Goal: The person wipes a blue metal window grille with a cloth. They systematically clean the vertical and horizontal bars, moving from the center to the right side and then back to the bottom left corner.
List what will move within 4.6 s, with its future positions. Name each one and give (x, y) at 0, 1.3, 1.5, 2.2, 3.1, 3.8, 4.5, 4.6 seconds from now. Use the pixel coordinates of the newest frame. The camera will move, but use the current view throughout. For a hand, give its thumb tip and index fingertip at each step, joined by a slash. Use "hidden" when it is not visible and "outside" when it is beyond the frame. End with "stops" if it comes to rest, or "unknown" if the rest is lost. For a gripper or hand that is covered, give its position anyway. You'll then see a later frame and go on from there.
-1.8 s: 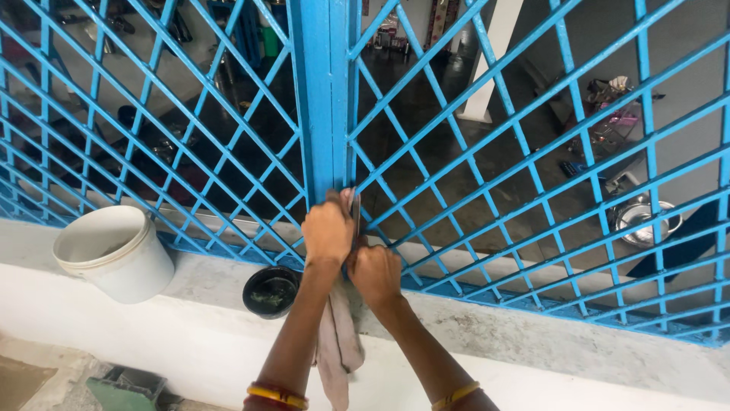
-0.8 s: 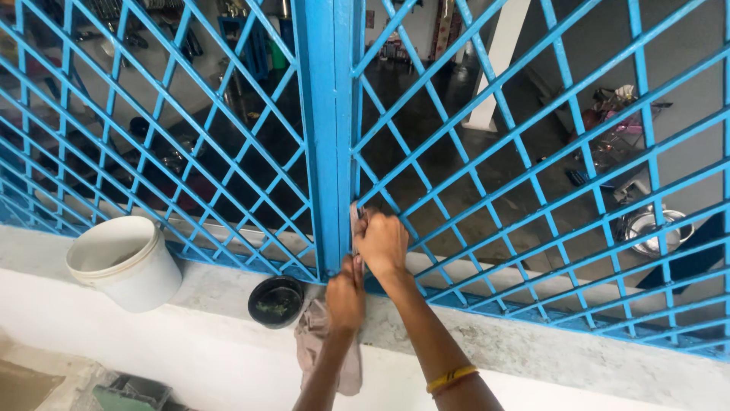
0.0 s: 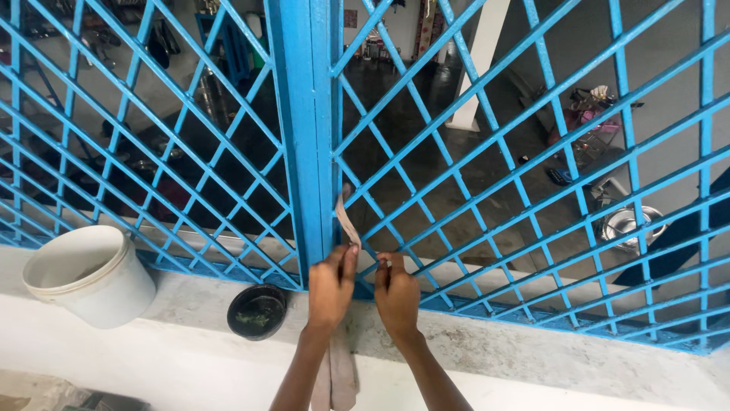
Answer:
grey-beige cleaning cloth: (340, 337) (332, 334) (336, 339) (334, 344) (337, 342) (349, 309) (361, 312) (360, 314)
left hand: (353, 247)/(353, 251) (345, 236)/(342, 230) (345, 260)/(342, 255) (344, 263)/(341, 263) (342, 248)/(338, 246) (363, 210)/(352, 210) (371, 227)/(378, 192) (373, 215)/(378, 192)
right hand: (381, 261)/(380, 255) (363, 240)/(365, 247) (368, 239)/(365, 240) (373, 241)/(373, 240) (366, 265)/(367, 257) (397, 229)/(397, 218) (395, 217)/(382, 211) (395, 226)/(385, 219)

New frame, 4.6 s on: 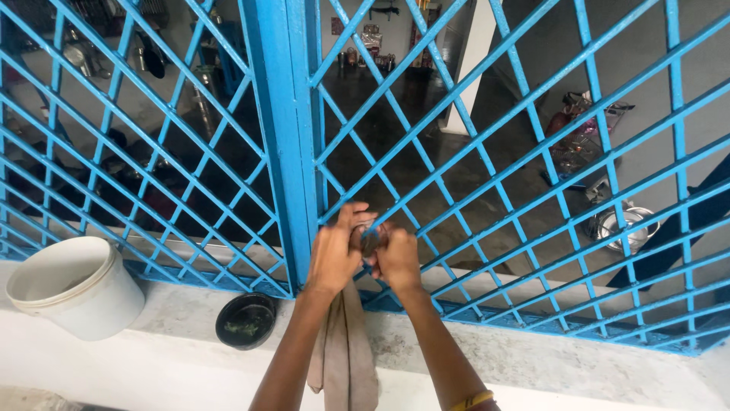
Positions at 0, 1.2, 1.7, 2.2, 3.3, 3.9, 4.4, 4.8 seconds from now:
grey-beige cleaning cloth: (344, 325) (342, 327) (359, 338) (411, 291) (418, 251) (431, 230) (545, 188) (501, 222)
left hand: (357, 224)/(362, 200) (358, 238)/(353, 244) (357, 260)/(359, 263) (395, 271)/(382, 253) (389, 168)/(386, 154) (400, 160)/(397, 144) (412, 171)/(389, 138) (440, 155)/(426, 115)
right hand: (381, 234)/(371, 227) (375, 254)/(380, 255) (356, 321)/(351, 303) (428, 225)/(407, 210) (429, 218)/(447, 187) (412, 230)/(431, 202) (580, 136)/(627, 104) (511, 213)/(552, 172)

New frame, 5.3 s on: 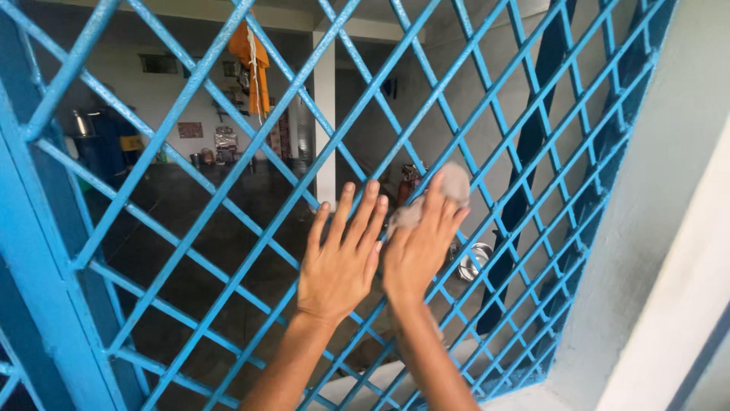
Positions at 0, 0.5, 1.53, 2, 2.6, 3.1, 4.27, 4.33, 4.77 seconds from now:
grey-beige cleaning cloth: (428, 211) (409, 250) (407, 202) (376, 238) (312, 232) (368, 159) (431, 215) (434, 211) (495, 169)
left hand: (377, 248)/(381, 200) (384, 209)/(391, 156) (356, 152)/(367, 85) (348, 122)/(349, 48) (322, 66)/(316, 23) (318, 68)/(312, 2) (416, 166)/(415, 68) (418, 164)/(416, 68) (435, 165)/(424, 68)
right hand: (412, 223)/(438, 180) (464, 135)/(517, 92) (426, 88)/(466, 24) (394, 142)/(451, 82) (309, 208)/(345, 131) (363, 3)/outside (433, 163)/(454, 101) (457, 137)/(472, 92) (548, 66)/(589, 33)

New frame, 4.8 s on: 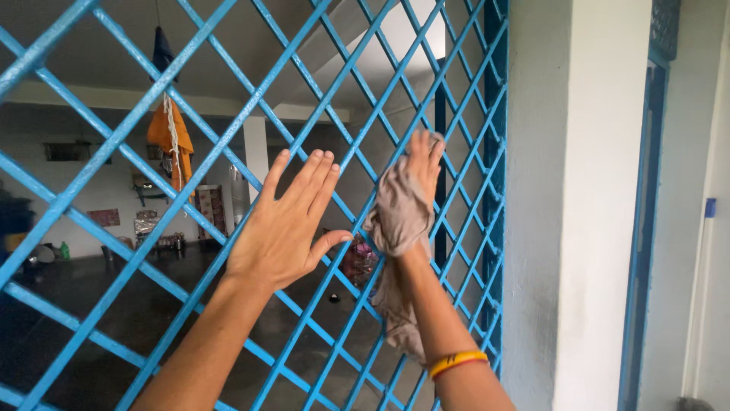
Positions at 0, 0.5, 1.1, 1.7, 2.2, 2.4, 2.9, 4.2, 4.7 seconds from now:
grey-beige cleaning cloth: (401, 234) (368, 296) (323, 353) (322, 352) (335, 310) (313, 349) (330, 324) (342, 355) (439, 207)
left hand: (350, 237)/(334, 163) (336, 235)/(325, 180) (306, 258)/(310, 205) (271, 287)/(290, 234) (266, 290)/(292, 237) (266, 288)/(292, 236) (260, 288)/(290, 235) (339, 261)/(356, 218) (356, 266)/(371, 219)
right hand: (428, 157)/(448, 137) (378, 215)/(396, 182) (320, 318)/(317, 273) (290, 320)/(307, 281) (334, 232)/(357, 196) (293, 310)/(321, 269) (334, 246)/(362, 213) (333, 324)/(360, 284) (447, 151)/(475, 143)

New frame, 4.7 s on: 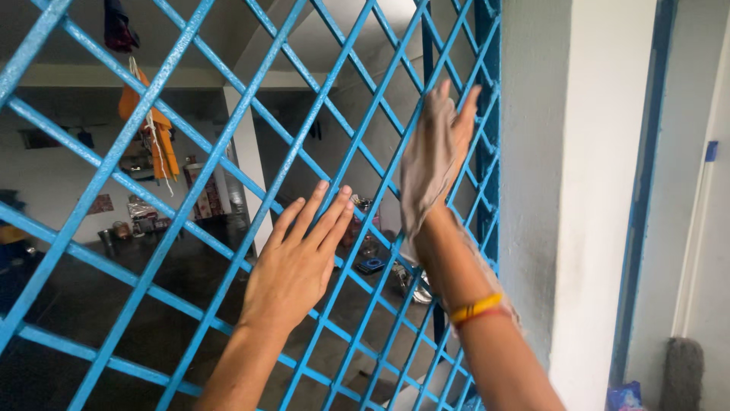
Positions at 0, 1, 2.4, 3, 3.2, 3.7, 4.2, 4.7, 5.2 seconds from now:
grey-beige cleaning cloth: (431, 183) (413, 309) (453, 288) (453, 312) (461, 302) (510, 400) (463, 329) (485, 215) (472, 279)
left hand: (337, 256)/(351, 202) (346, 256)/(373, 214) (377, 300)/(366, 251) (371, 314)/(355, 269) (372, 307)/(356, 265) (512, 361)/(476, 320) (421, 272)/(427, 270) (428, 283)/(442, 243) (437, 285)/(416, 250)
right hand: (438, 119)/(471, 107) (390, 224)/(411, 190) (468, 240)/(484, 217) (474, 274)/(487, 251) (478, 264)/(493, 244) (482, 352)/(477, 348) (526, 262)/(499, 263) (496, 178)/(513, 154) (488, 300)/(493, 269)

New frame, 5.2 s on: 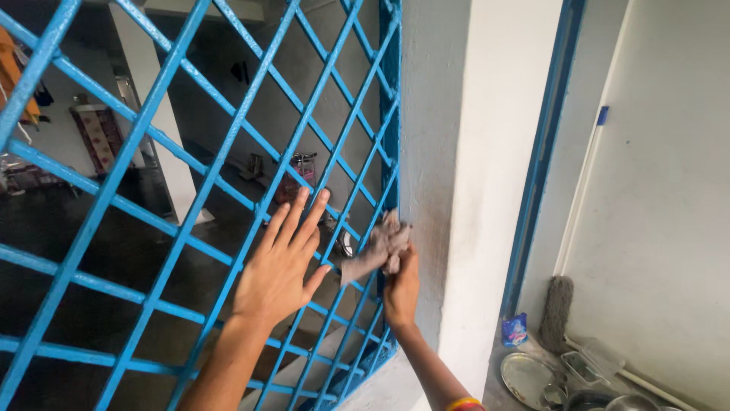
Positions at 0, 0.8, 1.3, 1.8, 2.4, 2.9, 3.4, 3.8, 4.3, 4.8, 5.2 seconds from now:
grey-beige cleaning cloth: (382, 248) (397, 174) (399, 313) (404, 208) (395, 324) outside (384, 359) (394, 300) (379, 340) (365, 328) (374, 301)
left hand: (329, 266)/(306, 227) (331, 267)/(303, 241) (330, 262)/(293, 242) (326, 269)/(296, 244) (329, 270)/(298, 247) (327, 265)/(298, 241) (331, 260)/(307, 226) (330, 260)/(307, 223) (334, 262)/(311, 227) (332, 277)/(317, 230) (305, 282)/(314, 240)
right hand: (399, 268)/(403, 236) (390, 177)/(408, 161) (400, 316)/(408, 295) (403, 230)/(419, 200) (399, 334)/(407, 310) outside/(353, 406) (375, 371)/(385, 348) (391, 327)/(403, 297) (380, 337)/(395, 304) (379, 324)/(378, 293) (364, 336)/(367, 301)

